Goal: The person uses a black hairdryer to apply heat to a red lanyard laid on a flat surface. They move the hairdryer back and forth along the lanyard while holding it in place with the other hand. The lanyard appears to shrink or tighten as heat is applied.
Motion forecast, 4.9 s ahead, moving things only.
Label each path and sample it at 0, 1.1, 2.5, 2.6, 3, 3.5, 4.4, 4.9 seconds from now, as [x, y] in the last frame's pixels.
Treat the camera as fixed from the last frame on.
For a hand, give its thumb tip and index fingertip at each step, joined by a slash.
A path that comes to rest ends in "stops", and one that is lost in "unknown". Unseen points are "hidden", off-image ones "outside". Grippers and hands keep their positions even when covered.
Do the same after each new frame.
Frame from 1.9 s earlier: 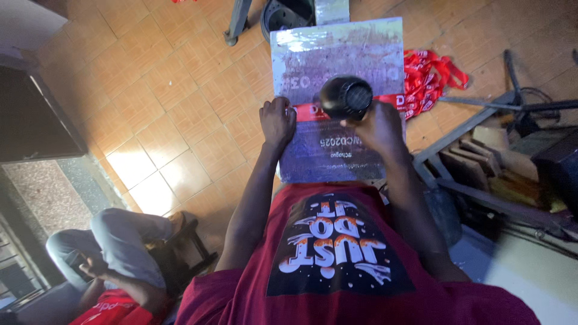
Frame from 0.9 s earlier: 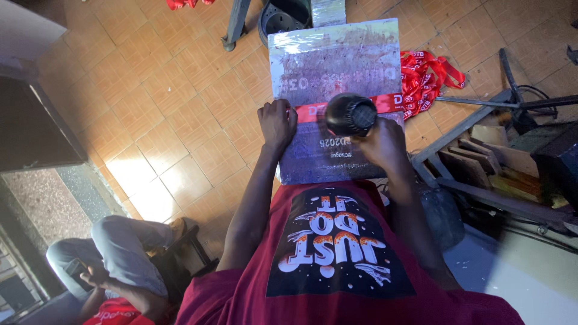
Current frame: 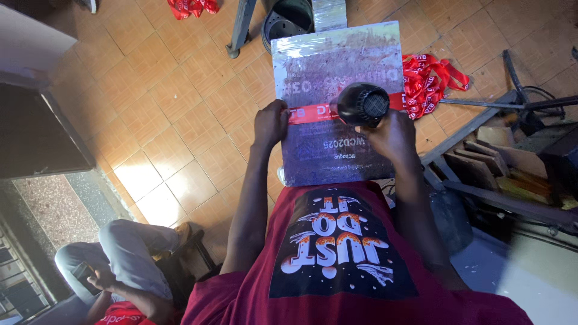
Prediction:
black hairdryer: [363, 104] [346, 106] [345, 98] [338, 100] [348, 101] [341, 109] [345, 105] [366, 101]
red printed lanyard: [322, 112] [312, 112] [309, 112] [306, 112] [314, 111] [308, 112] [314, 113] [323, 113]
left hand: [287, 111]/[286, 107] [293, 107]/[289, 107] [291, 107]/[288, 106] [291, 107]/[288, 106] [291, 107]/[288, 106] [291, 108]/[288, 106] [307, 110]/[306, 106] [279, 117]/[277, 112]
right hand: [363, 129]/[376, 126] [351, 128]/[363, 126] [347, 121]/[358, 117] [341, 121]/[354, 121] [352, 124]/[365, 121] [345, 133]/[356, 128] [347, 129]/[362, 126] [366, 128]/[374, 122]

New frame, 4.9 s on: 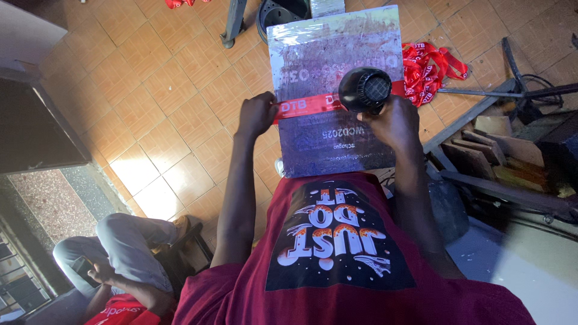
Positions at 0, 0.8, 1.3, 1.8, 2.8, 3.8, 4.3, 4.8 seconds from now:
black hairdryer: [365, 89] [360, 92] [360, 91] [338, 88] [367, 90] [334, 91] [354, 86] [355, 94]
red printed lanyard: [322, 103] [321, 102] [322, 103] [304, 105] [325, 102] [303, 105] [317, 102] [316, 103]
left hand: [276, 107]/[275, 103] [290, 102]/[289, 100] stops
right hand: [365, 117]/[374, 112] [364, 116]/[376, 111] [360, 118]/[374, 116] [340, 115]/[353, 112] [367, 120]/[378, 116] [340, 118]/[352, 112] [355, 110]/[369, 108] [357, 120]/[367, 115]

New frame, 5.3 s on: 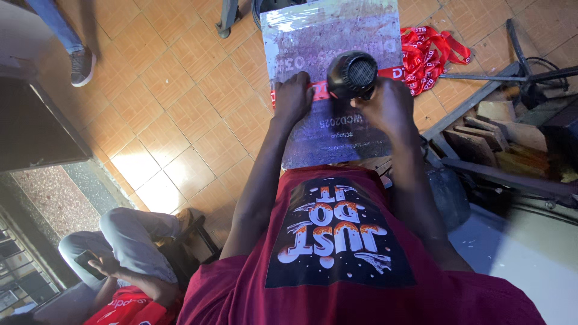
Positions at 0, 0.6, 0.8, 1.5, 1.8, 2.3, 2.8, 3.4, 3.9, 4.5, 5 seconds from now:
black hairdryer: [352, 75] [361, 77] [352, 74] [338, 78] [352, 78] [325, 85] [354, 84] [336, 78] [342, 72] [330, 82] [354, 83]
red printed lanyard: [321, 90] [319, 91] [315, 91] [306, 93] [315, 92] [295, 95] [316, 90] [301, 94] [308, 92] [297, 95] [317, 90]
left hand: [312, 89]/[307, 82] [276, 97]/[272, 94] [275, 96]/[271, 92] [292, 101]/[283, 90] [293, 106]/[283, 89] [292, 114]/[284, 90] [293, 115]/[284, 89] [296, 115]/[285, 89] [297, 115]/[284, 89] [297, 115]/[284, 88] [304, 95]/[295, 87]
right hand: [355, 101]/[368, 98] [363, 104]/[374, 100] [356, 102]/[368, 98] [342, 103]/[356, 101] [354, 104]/[367, 102] [331, 107]/[345, 104] [356, 109]/[370, 106] [340, 104]/[351, 99] [347, 99]/[359, 95] [335, 108]/[349, 104] [355, 110]/[369, 107]

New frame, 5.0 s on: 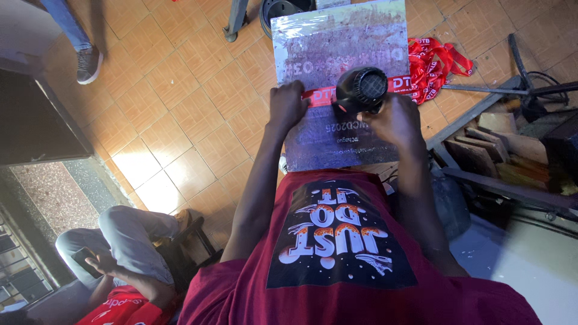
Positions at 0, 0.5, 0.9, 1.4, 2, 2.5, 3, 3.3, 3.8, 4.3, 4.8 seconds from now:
black hairdryer: [361, 89] [374, 84] [362, 79] [352, 82] [357, 86] [342, 89] [366, 90] [353, 92] [353, 81] [366, 85] [363, 80]
red printed lanyard: [323, 96] [328, 96] [322, 97] [314, 100] [318, 100] [309, 101] [326, 98] [315, 101] [320, 99] stops
left hand: [310, 100]/[302, 92] [299, 99]/[299, 94] [299, 102]/[292, 94] [297, 97]/[292, 93] [294, 97]/[289, 92] [295, 97]/[290, 91] [297, 97]/[291, 91] [298, 100]/[292, 92] [312, 103]/[308, 90] [314, 102]/[313, 91] [299, 106]/[297, 98]
right hand: [362, 116]/[375, 113] [372, 111]/[383, 106] [364, 107]/[374, 100] [354, 108]/[368, 105] [359, 110]/[370, 107] [348, 115]/[359, 112] [367, 116]/[380, 113] [355, 116]/[366, 112] [356, 106]/[368, 103] [366, 112]/[378, 107] [362, 105]/[376, 104]

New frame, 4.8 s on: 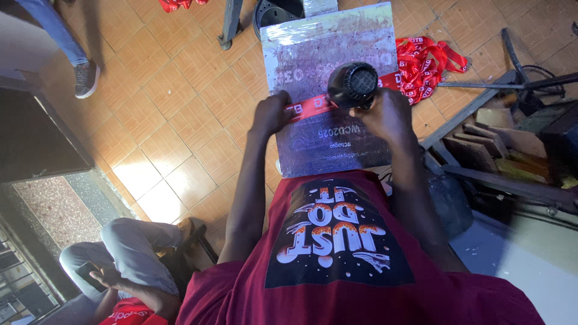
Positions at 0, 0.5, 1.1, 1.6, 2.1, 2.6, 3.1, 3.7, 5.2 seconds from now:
black hairdryer: [352, 85] [344, 89] [333, 87] [345, 92] [322, 98] [328, 93] [339, 88] [343, 92] [352, 86]
red printed lanyard: [316, 105] [310, 104] [302, 105] [310, 104] [294, 109] [298, 107] [307, 104] [310, 104] [314, 101]
left hand: [292, 113]/[289, 105] [286, 109]/[283, 102] [290, 111]/[284, 101] [287, 116]/[284, 102] [288, 117]/[285, 101] [288, 117]/[285, 101] [288, 117]/[284, 101] [289, 113]/[285, 102] [270, 111]/[268, 108]
right hand: [352, 110]/[366, 108] [347, 114]/[360, 110] [336, 111]/[349, 107] [351, 117]/[361, 114] [329, 121]/[341, 116] [334, 117]/[347, 113] [342, 113]/[357, 110] [349, 115]/[360, 111] [354, 113]/[366, 109]

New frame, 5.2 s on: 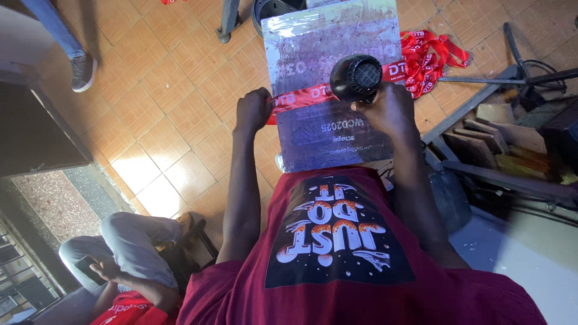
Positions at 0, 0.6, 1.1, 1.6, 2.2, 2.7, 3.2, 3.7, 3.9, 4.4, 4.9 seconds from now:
black hairdryer: [356, 79] [354, 77] [342, 80] [334, 91] [332, 83] [343, 75] [345, 82] [335, 87] [326, 85] [351, 77] [352, 75]
red printed lanyard: [316, 94] [316, 93] [307, 96] [301, 99] [302, 98] [309, 96] [310, 96] [302, 99] [297, 100] [320, 93] [314, 95]
left hand: [271, 104]/[269, 101] [288, 101]/[285, 96] [296, 111]/[286, 95] [295, 116]/[286, 95] [297, 113]/[286, 95] [297, 113]/[287, 95] [294, 110]/[287, 96] [294, 110]/[288, 94] [294, 109]/[290, 96] [314, 96]/[311, 86] [280, 107]/[277, 102]
right hand: [357, 106]/[369, 102] [355, 105]/[369, 100] [343, 107]/[358, 103] [339, 116]/[352, 112] [338, 107]/[351, 105] [346, 99]/[359, 97] [349, 106]/[361, 104] [340, 114]/[351, 109] [330, 108]/[344, 103] [351, 103]/[365, 100] [353, 104]/[366, 100]

